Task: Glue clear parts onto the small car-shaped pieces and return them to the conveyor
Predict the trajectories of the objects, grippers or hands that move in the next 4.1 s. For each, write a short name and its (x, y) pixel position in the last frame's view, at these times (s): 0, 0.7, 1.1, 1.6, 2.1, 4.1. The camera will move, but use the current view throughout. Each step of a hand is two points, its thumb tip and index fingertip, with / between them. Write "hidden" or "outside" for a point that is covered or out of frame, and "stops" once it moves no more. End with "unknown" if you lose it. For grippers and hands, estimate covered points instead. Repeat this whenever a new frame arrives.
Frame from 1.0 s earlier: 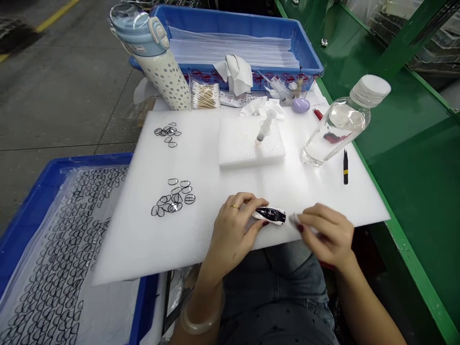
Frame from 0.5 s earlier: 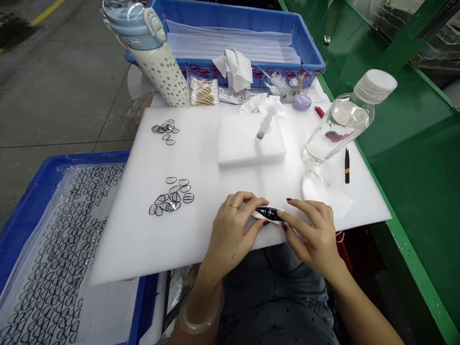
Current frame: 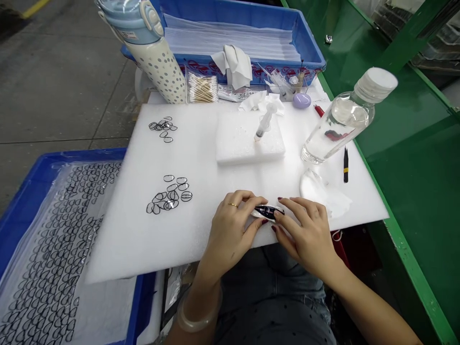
small black and white toy car: (268, 212) (262, 215) (261, 214) (266, 214) (269, 213) outside
left hand: (260, 214)/(266, 203) (260, 214)/(266, 198) (256, 213)/(263, 197) (253, 211)/(262, 209) (253, 209)/(262, 207) (262, 224)/(266, 223)
right hand: (279, 223)/(276, 215) (274, 220)/(271, 195) (271, 219)/(272, 191) (270, 218)/(270, 195) (270, 218)/(270, 195) (267, 260)/(273, 257)

